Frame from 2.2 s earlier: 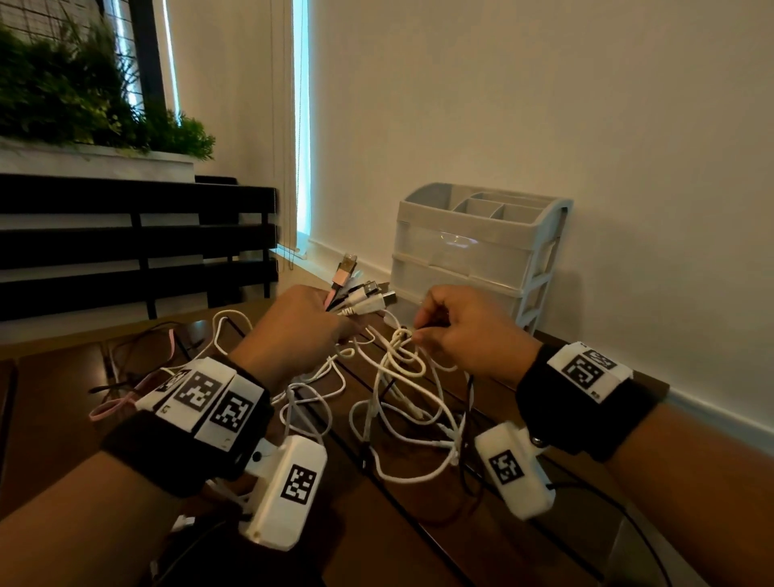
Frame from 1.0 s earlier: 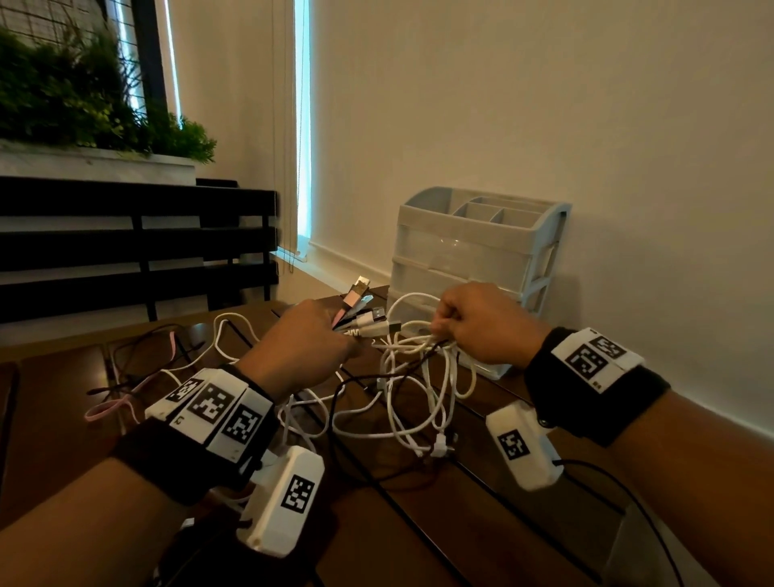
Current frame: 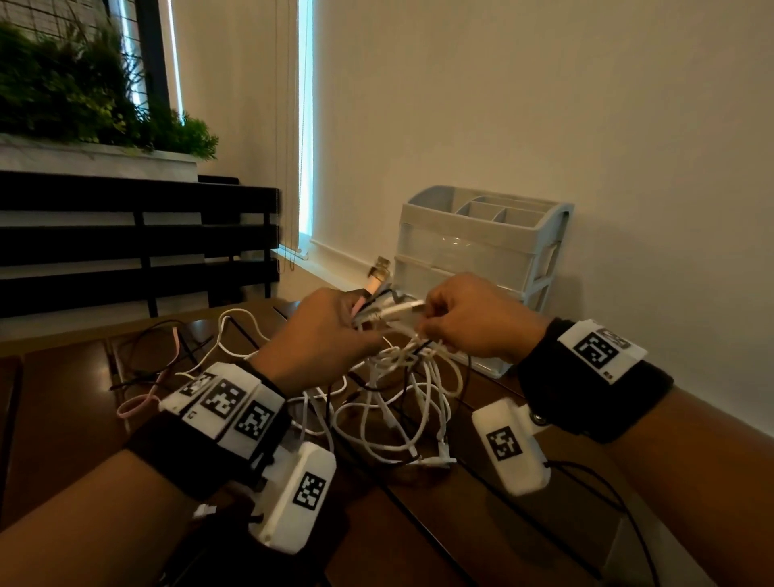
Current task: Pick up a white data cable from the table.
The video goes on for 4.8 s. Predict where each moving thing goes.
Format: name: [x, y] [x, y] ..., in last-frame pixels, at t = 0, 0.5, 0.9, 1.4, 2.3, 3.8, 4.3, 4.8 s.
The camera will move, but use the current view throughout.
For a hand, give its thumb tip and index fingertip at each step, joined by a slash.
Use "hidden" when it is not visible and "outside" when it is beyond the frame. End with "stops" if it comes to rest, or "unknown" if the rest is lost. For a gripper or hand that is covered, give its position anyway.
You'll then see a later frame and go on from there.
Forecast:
bundle of USB cables: [375, 303] [366, 295] [389, 302] [336, 277] [346, 277] [330, 263] [344, 268] [322, 278]
white data cable: [402, 405] [394, 403] [400, 417] [409, 383] [413, 384] [404, 399] [423, 376] [409, 387]
black data cable: [393, 390] [400, 367] [396, 393] [403, 335] [413, 346] [364, 399] [366, 387] [387, 393]
left hand: [388, 335]/[378, 339] [393, 339]/[367, 332] [402, 352]/[395, 333] [354, 291]/[348, 312] [374, 286]/[347, 320] [356, 270]/[337, 307] [366, 275]/[348, 310] [332, 296]/[312, 299]
right hand: [417, 323]/[417, 333] [407, 329]/[400, 330] [409, 341]/[387, 348] [445, 326]/[449, 333] [463, 270]/[444, 279] [385, 354]/[398, 349] [410, 321]/[408, 307] [415, 345]/[416, 349]

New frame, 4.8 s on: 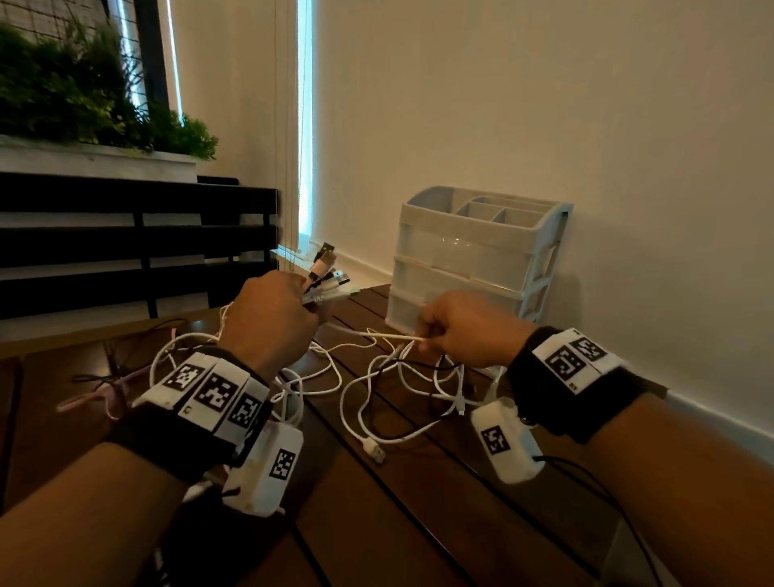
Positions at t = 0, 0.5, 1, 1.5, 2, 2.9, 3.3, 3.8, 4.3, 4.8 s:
bundle of USB cables: [322, 278] [366, 290] [362, 285] [335, 288] [321, 280] [346, 264] [313, 242] [371, 260] [362, 294] [336, 286]
white data cable: [409, 387] [402, 385] [389, 377] [391, 371] [379, 367] [369, 378] [420, 361] [428, 388] [430, 401] [415, 372]
black data cable: [387, 393] [372, 375] [362, 380] [375, 373] [365, 371] [356, 384] [440, 361] [408, 382] [382, 388] [389, 329]
left hand: [332, 296]/[312, 300] [381, 314]/[364, 329] [373, 307]/[360, 326] [343, 306]/[330, 324] [332, 298]/[317, 316] [367, 289]/[346, 305] [335, 262]/[311, 267] [379, 271]/[359, 288] [376, 318]/[364, 328] [347, 314]/[340, 320]
right hand: [415, 345]/[416, 349] [397, 333]/[384, 334] [403, 363]/[411, 345] [443, 333]/[432, 335] [454, 380]/[426, 388] [359, 314]/[364, 314] [427, 272]/[444, 288] [389, 321]/[395, 322] [420, 334]/[411, 340] [475, 319]/[478, 312]

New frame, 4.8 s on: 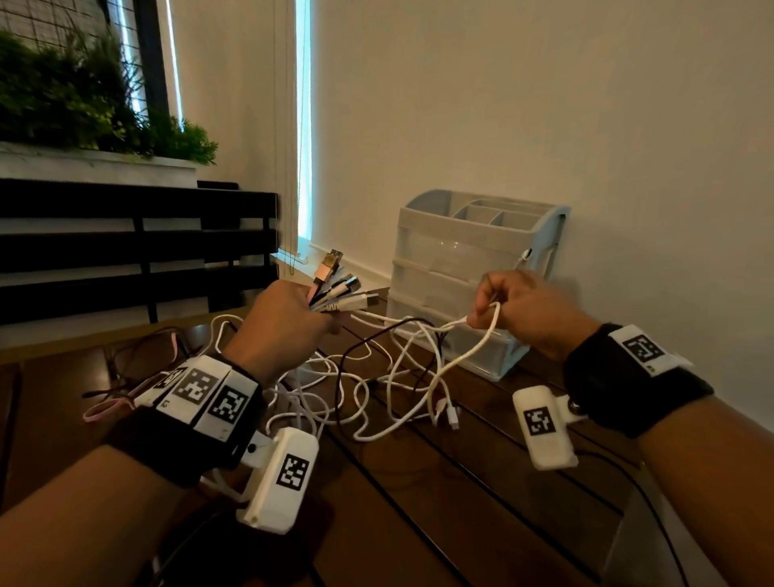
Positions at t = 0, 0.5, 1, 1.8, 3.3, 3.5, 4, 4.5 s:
bundle of USB cables: [334, 290] [334, 292] [297, 242] [222, 148] [255, 205] [247, 192] [177, 134] [212, 179]
white data cable: [414, 375] [407, 384] [426, 370] [430, 366] [427, 386] [438, 386] [427, 430] [416, 425]
black data cable: [387, 333] [384, 347] [419, 338] [425, 331] [380, 343] [387, 342] [358, 341] [358, 341]
left hand: [345, 318]/[338, 324] [347, 317]/[335, 321] [316, 266]/[309, 273] [252, 150]/[221, 153] [280, 220]/[276, 218] [264, 205]/[257, 207] [202, 146]/[167, 140] [225, 193]/[196, 185]
right hand: [474, 322]/[476, 315] [510, 318]/[455, 298] [448, 335]/[463, 333] [436, 268]/[460, 290] [410, 291]/[420, 297] [416, 270]/[428, 277] [381, 419]/[357, 380] [366, 380]/[372, 378]

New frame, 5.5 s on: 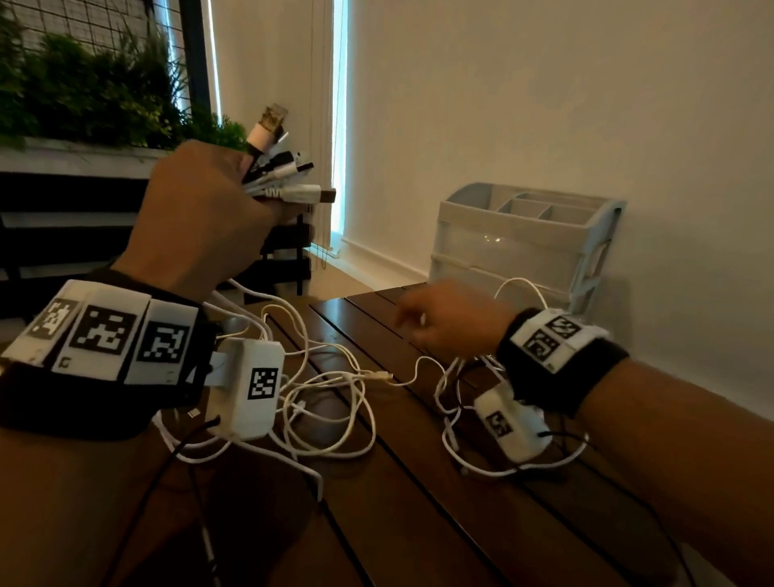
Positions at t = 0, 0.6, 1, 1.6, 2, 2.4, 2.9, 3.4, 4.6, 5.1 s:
bundle of USB cables: [273, 167] [234, 112] [299, 166] [389, 251] [394, 270] [416, 302] [408, 310] [382, 260] [352, 231] [317, 211]
white data cable: [457, 418] [457, 418] [457, 418] [457, 418] [489, 418] [486, 407] [485, 400] [458, 394] [451, 385] [462, 365]
black data cable: [423, 338] [423, 338] [423, 338] [423, 338] [522, 427] [518, 416] [500, 394] [475, 372] [435, 340] [431, 316]
left hand: [303, 186]/[264, 183] [283, 121]/[247, 124] [318, 185]/[307, 225] [394, 270]/[388, 303] [426, 295]/[403, 313] [433, 367]/[425, 346] [421, 352]/[408, 345] [421, 272]/[410, 294] [400, 251]/[377, 275] [350, 211]/[347, 247]
right hand: [405, 330]/[394, 316] [386, 305]/[384, 277] [480, 337]/[473, 327] [440, 426]/[431, 415] [440, 385]/[415, 379] [436, 366]/[437, 365] [443, 351]/[438, 351] [414, 286]/[431, 283] [431, 343]/[436, 340] [493, 362]/[484, 350]

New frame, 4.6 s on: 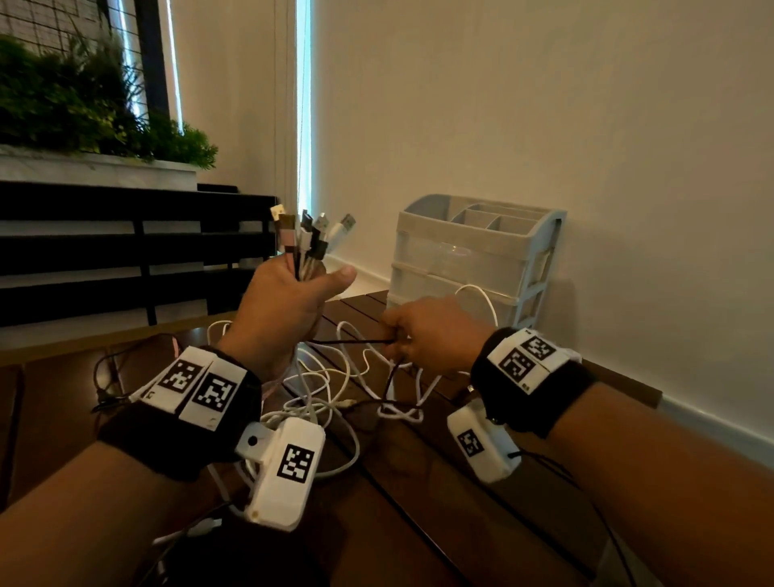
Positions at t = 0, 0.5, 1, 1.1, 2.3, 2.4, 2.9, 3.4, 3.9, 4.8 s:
bundle of USB cables: [305, 242] [269, 223] [259, 198] [271, 201] [259, 219] [247, 221] [324, 247] [225, 208] [294, 216] [252, 201]
white data cable: [405, 387] [417, 368] [416, 395] [416, 395] [415, 368] [414, 363] [391, 388] [429, 392] [422, 394] [438, 400]
black data cable: [369, 343] [371, 321] [347, 310] [341, 308] [378, 269] [374, 271] [370, 296] [375, 262] [378, 296] [372, 260]
left hand: [351, 260]/[331, 284] [302, 222]/[300, 257] [286, 186]/[274, 245] [302, 191]/[288, 252] [290, 229]/[276, 257] [274, 238]/[261, 255] [349, 269]/[329, 295] [252, 217]/[244, 227] [324, 238]/[314, 253] [281, 221]/[263, 242]
right hand: [387, 348]/[392, 345] [447, 363]/[439, 353] [378, 340]/[379, 291] [365, 348]/[358, 309] [419, 286]/[425, 293] [413, 274]/[422, 281] [376, 321]/[386, 315] [439, 292]/[448, 302] [393, 273]/[397, 273] [441, 302]/[454, 316]

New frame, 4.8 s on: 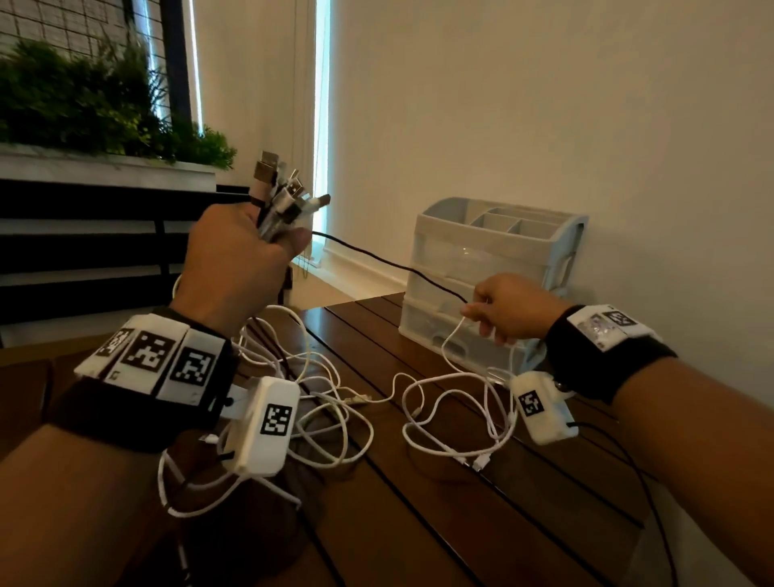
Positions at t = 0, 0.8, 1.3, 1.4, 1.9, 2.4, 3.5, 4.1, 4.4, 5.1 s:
bundle of USB cables: [279, 203] [255, 208] [256, 207] [252, 202] [259, 207] [243, 199] [302, 264] [341, 248] [331, 240] [302, 227]
white data cable: [457, 405] [445, 424] [425, 426] [428, 420] [419, 398] [450, 435] [474, 429] [458, 418] [428, 405] [419, 417]
black data cable: [393, 263] [300, 295] [323, 288] [320, 285] [329, 289] [300, 294] [376, 340] [377, 358] stops
left hand: [306, 223]/[290, 244] [273, 237]/[241, 239] [277, 235]/[243, 237] [275, 231]/[243, 232] [282, 236]/[249, 237] [270, 230]/[230, 235] [312, 291]/[286, 302] [358, 264]/[345, 292] [369, 256]/[371, 280] [334, 228]/[344, 264]
right hand: [461, 306]/[474, 321] [401, 401]/[384, 346] [394, 384]/[406, 383] [410, 334]/[421, 338] [322, 364]/[357, 376] [431, 266]/[423, 274] [540, 410]/[508, 403] [441, 304]/[454, 312] [376, 295]/[379, 287] [347, 312]/[357, 294]

